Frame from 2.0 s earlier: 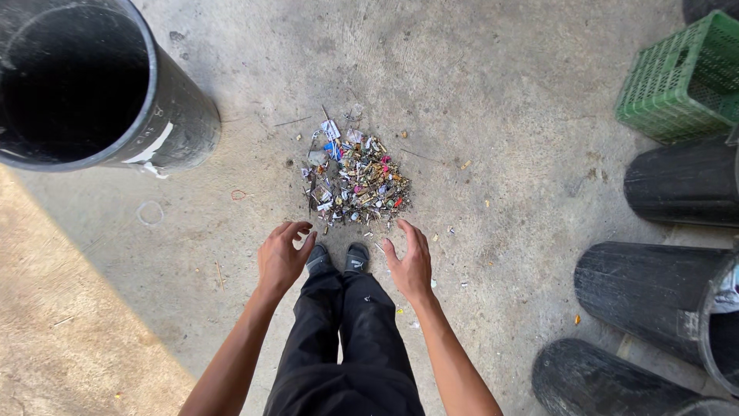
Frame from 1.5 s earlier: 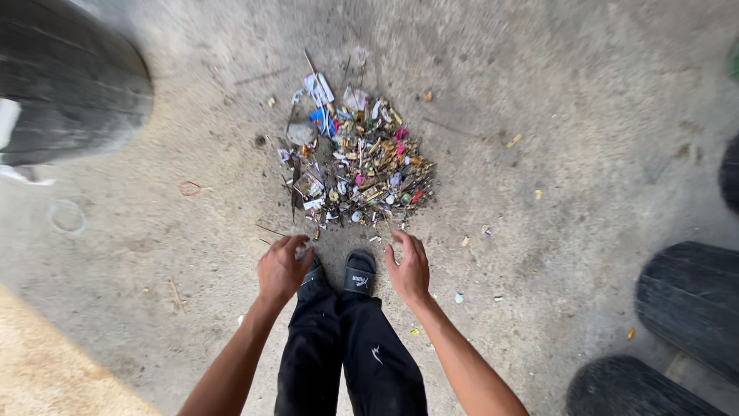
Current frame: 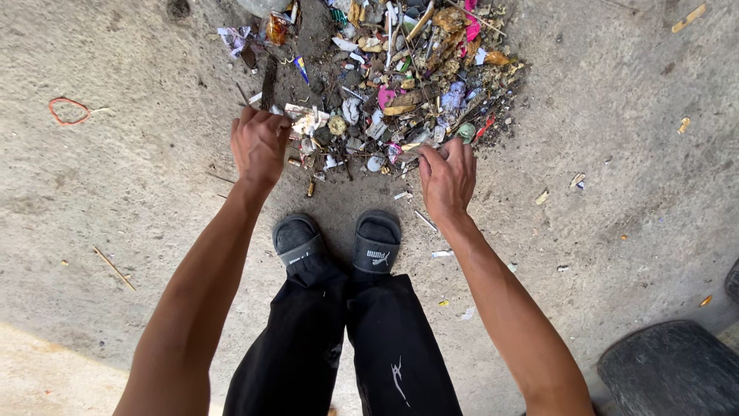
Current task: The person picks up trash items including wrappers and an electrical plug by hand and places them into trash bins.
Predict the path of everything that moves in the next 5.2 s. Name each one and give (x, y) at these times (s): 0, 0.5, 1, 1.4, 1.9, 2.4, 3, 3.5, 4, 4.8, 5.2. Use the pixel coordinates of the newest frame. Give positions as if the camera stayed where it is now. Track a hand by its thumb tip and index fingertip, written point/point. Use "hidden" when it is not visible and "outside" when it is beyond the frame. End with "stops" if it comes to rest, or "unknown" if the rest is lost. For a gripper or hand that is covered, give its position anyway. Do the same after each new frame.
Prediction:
white printed wrapper: (269, 111) (278, 138) hidden hidden outside outside outside outside outside outside outside
long thin stick: (440, 106) (538, 246) outside hidden outside outside outside outside outside outside outside
left hand: (289, 127)/(285, 125) (262, 161)/(241, 134) unknown
right hand: (419, 163)/(422, 150) (471, 213)/(482, 210) outside outside outside outside outside outside outside outside outside

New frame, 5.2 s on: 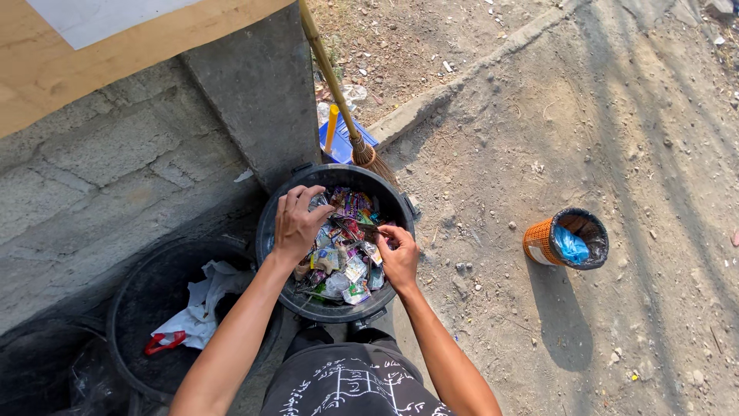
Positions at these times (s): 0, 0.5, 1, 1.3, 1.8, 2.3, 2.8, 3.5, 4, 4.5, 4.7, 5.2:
long thin stick: (358, 223) (308, 235) (200, 343) outside outside outside outside outside hidden hidden hidden hidden
left hand: (328, 216)/(330, 209) (267, 259)/(264, 252) (170, 389)/(162, 385) outside outside outside outside unknown
right hand: (377, 237)/(381, 230) (348, 227)/(350, 211) (231, 314)/(229, 306) outside outside outside outside outside unknown

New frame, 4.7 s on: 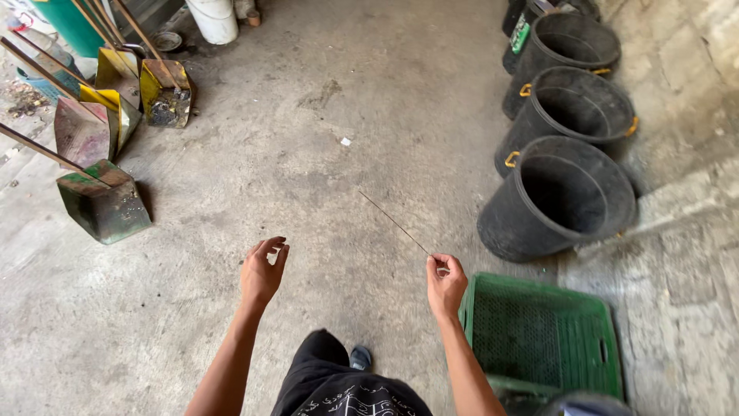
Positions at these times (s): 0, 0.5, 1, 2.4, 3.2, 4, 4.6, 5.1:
long thin stick: (397, 224) (377, 92) (380, 19) outside outside outside outside hidden
left hand: (285, 247)/(282, 240) (283, 95)/(280, 92) (312, 17)/(310, 16) outside outside outside outside outside
right hand: (430, 258)/(432, 258) (403, 115)/(406, 117) (402, 38)/(403, 41) outside outside outside outside outside

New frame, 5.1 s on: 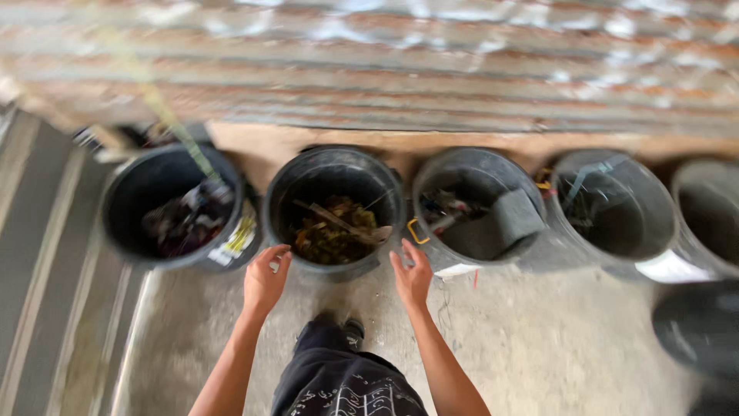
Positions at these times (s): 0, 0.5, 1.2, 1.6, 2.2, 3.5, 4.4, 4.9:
left hand: (288, 253)/(286, 245) (424, 228)/(425, 223) outside outside outside unknown
right hand: (394, 253)/(404, 240) (508, 333)/(518, 338) outside outside outside unknown

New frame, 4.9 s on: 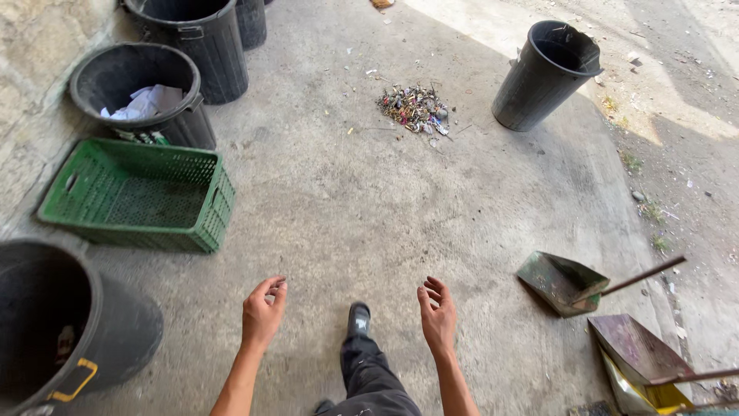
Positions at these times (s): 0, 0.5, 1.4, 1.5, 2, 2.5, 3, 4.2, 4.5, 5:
left hand: (285, 284)/(282, 278) (291, 150)/(288, 148) (324, 7)/(323, 8) outside/(326, 0) outside outside outside outside outside outside
right hand: (422, 288)/(430, 279) (411, 142)/(417, 140) (393, 19)/(399, 21) (395, 9)/(401, 12) outside outside outside outside outside outside

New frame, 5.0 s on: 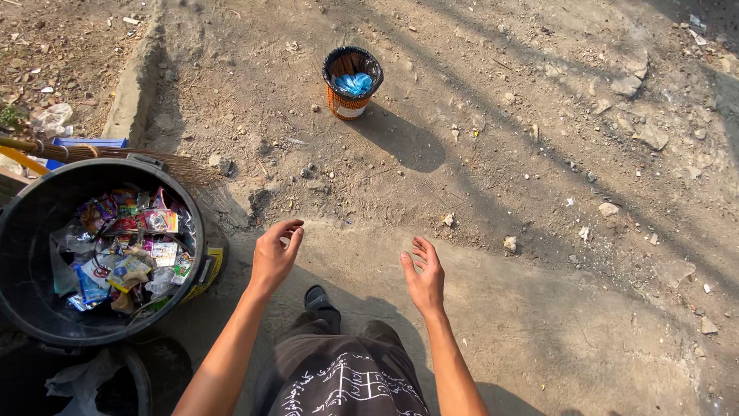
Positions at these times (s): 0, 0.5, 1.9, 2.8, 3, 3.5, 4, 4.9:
orange wastebasket with black liner: (351, 82) (351, 82) (351, 82) (364, 58) (379, 26) (429, 25) (470, 96) (500, 261)
left hand: (301, 230)/(300, 221) (307, 134)/(307, 130) (331, 66)/(328, 70) (334, 52)/(327, 52) (346, 14)/(338, 15) outside (444, 56)/(443, 55) (525, 215)/(529, 219)
right hand: (403, 255)/(417, 238) (406, 165)/(418, 156) (374, 97)/(382, 95) (388, 75)/(396, 77) (405, 45)/(408, 50) (445, 52)/(450, 59) (468, 126)/(471, 133) (448, 266)/(438, 271)

